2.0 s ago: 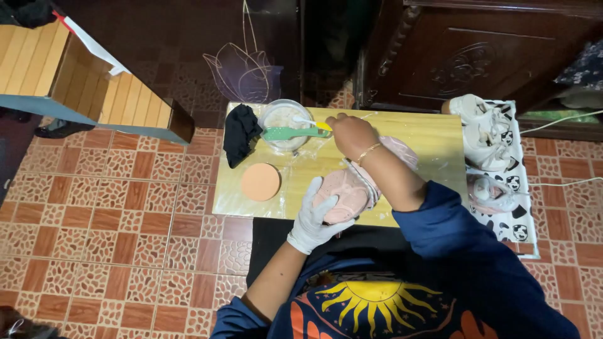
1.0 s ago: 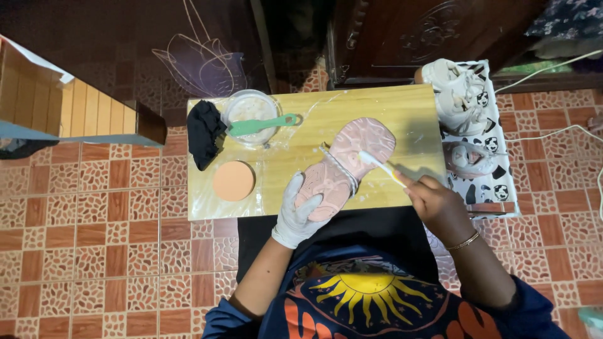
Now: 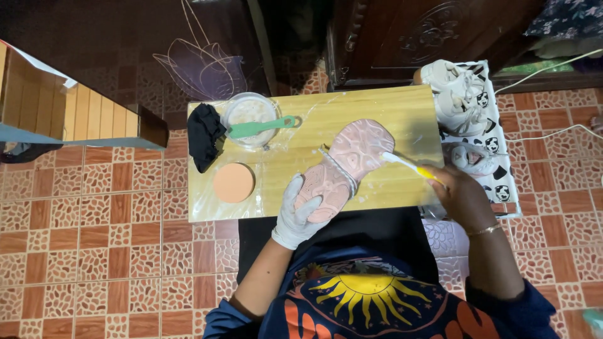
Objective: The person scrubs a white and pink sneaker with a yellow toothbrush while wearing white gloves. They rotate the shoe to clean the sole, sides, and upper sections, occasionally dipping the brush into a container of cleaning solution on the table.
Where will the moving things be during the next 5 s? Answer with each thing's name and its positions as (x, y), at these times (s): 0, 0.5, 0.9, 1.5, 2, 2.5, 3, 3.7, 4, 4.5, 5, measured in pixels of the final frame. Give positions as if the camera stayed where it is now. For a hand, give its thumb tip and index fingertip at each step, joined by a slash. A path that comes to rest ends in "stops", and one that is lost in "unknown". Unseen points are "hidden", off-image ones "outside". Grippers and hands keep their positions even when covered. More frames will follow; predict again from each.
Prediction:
yellow and white toothbrush: (415, 168) (411, 139) (411, 138) (394, 146) (389, 146) (389, 130) (385, 118) (374, 140) (363, 186) (372, 160) (351, 170)
left hand: (337, 207)/(320, 198) (338, 205)/(321, 198) (338, 203)/(322, 197) (337, 204)/(321, 197) (338, 206)/(321, 198) (337, 205)/(321, 198) (336, 206)/(321, 197) (338, 208)/(324, 201) (337, 209)/(319, 196) (337, 214)/(308, 192) (335, 210)/(301, 190)
right hand: (431, 182)/(419, 167) (407, 129)/(423, 149) (409, 132)/(417, 148) (392, 139)/(403, 153) (387, 138)/(399, 153) (391, 125)/(404, 138) (384, 111)/(399, 122) (369, 135)/(383, 145) (359, 184)/(378, 184) (373, 158)/(393, 164) (350, 171)/(369, 169)

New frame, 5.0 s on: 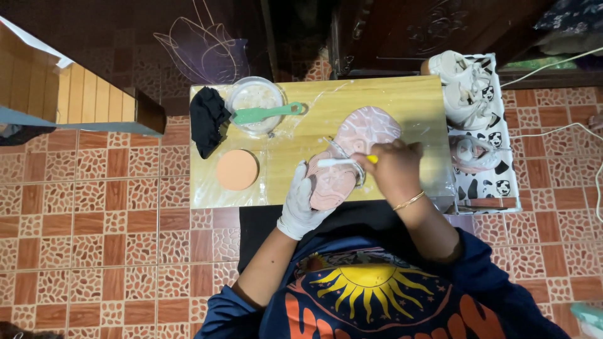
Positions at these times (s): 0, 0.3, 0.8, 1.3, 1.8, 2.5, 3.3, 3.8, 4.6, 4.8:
yellow and white toothbrush: (356, 160) (354, 147) (374, 177) (370, 193) (367, 181) (405, 134) (389, 146) (397, 164) (404, 132) (393, 141)
left hand: (340, 200)/(307, 178) (341, 202)/(307, 181) (303, 172)/(304, 152) (304, 155)/(331, 156) (303, 151)/(336, 152) (304, 154)/(333, 152) (297, 147)/(331, 150) (298, 150)/(331, 152) (295, 152)/(324, 154) (295, 154)/(324, 156)
right hand: (356, 161)/(375, 160) (354, 147)/(374, 145) (370, 176)/(392, 176) (365, 192)/(385, 189) (364, 180)/(381, 178) (408, 132)/(420, 142) (400, 160)/(396, 145) (412, 171)/(395, 160) (413, 146)/(401, 134) (401, 151)/(396, 140)

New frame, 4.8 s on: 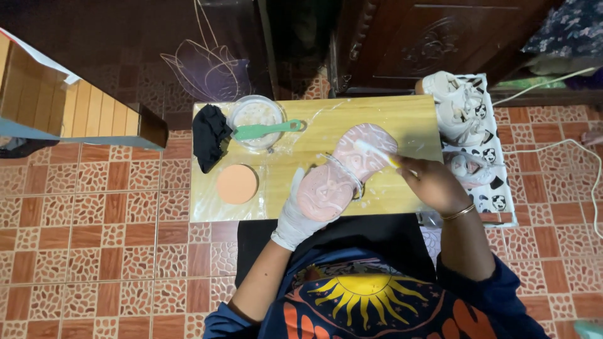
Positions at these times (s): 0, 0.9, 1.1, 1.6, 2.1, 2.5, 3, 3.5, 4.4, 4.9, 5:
white and pink sneaker: (347, 171) (348, 169) (347, 169) (347, 166) (349, 164) (342, 165) (337, 148) (340, 150) (359, 162) stops
yellow and white toothbrush: (388, 158) (390, 158) (392, 144) (370, 149) (403, 145) (395, 148) (379, 160) (392, 152) (399, 158) (396, 159) (386, 160)
left hand: (293, 170)/(322, 172) (336, 209)/(310, 168) (295, 165)/(330, 168) (300, 177)/(320, 167) (331, 226)/(301, 156) (316, 175)/(307, 158) (333, 196)/(334, 168) (341, 198)/(340, 175) (354, 213)/(341, 204) (335, 167)/(326, 149) (342, 171)/(338, 141)
right hand: (396, 168)/(391, 157) (405, 167)/(392, 152) (403, 153)/(394, 142) (380, 160)/(372, 146) (409, 159)/(405, 140) (403, 162)/(401, 145) (384, 174)/(383, 165) (401, 170)/(399, 157) (401, 169)/(400, 153) (398, 172)/(397, 151) (380, 180)/(388, 159)

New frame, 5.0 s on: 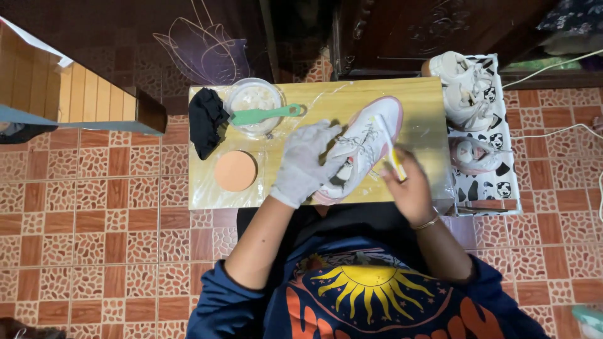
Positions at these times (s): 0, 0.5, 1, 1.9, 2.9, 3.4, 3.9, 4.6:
left hand: (345, 158)/(341, 127) (350, 156)/(341, 151) (347, 158)/(343, 140) (332, 129)/(328, 144) (362, 161)/(357, 150) (350, 171)/(345, 164) (330, 154)/(336, 147) (334, 183)/(325, 186)
right hand: (384, 167)/(392, 146) (371, 174)/(385, 158) (375, 176)/(389, 160) (374, 177)/(387, 161) (379, 177)/(393, 160) (381, 179)/(394, 162) (384, 176)/(394, 159) (393, 162)/(388, 141)

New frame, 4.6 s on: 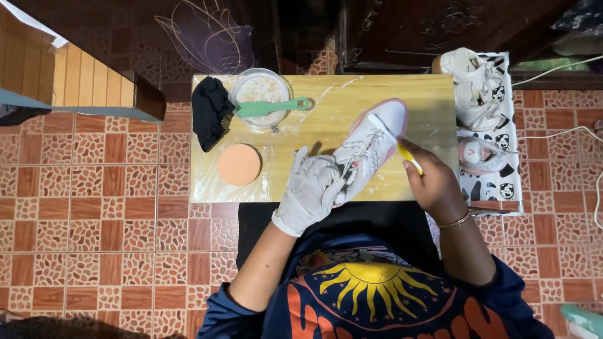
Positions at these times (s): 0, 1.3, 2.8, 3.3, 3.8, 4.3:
white and pink sneaker: (362, 154) (365, 150) (351, 138) (342, 135) (344, 143) (356, 142)
yellow and white toothbrush: (398, 143) (408, 140) (398, 145) (401, 149) (410, 138) (380, 156)
left hand: (344, 181)/(334, 184) (363, 177)/(336, 157) (341, 160)/(332, 122) (328, 150)/(330, 116) (337, 174)/(341, 140) (347, 202)/(347, 164)
right hand: (405, 161)/(400, 140) (410, 156)/(399, 133) (401, 163)/(401, 155) (403, 164)/(403, 146) (412, 152)/(413, 132) (391, 177)/(386, 174)

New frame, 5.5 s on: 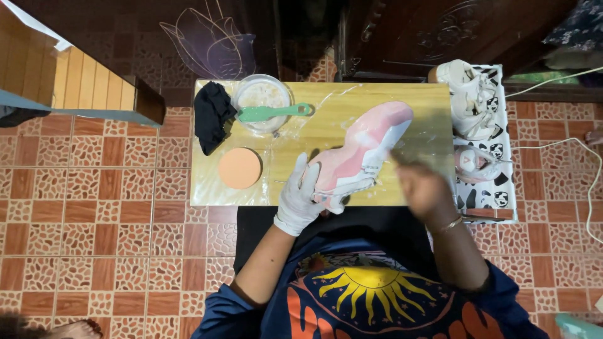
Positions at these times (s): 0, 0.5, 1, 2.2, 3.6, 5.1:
yellow and white toothbrush: (389, 154) (418, 120) (420, 132) (355, 193) (407, 160) (387, 155)
left hand: (339, 201)/(318, 166) (345, 206)/(320, 167) (351, 209)/(342, 183) (336, 153)/(322, 142) (298, 141)/(316, 151) (333, 179)/(309, 151)
right hand: (400, 178)/(394, 170) (422, 143)/(417, 120) (423, 143)/(419, 122) (371, 204)/(360, 192) (412, 176)/(409, 159) (394, 170)/(388, 151)

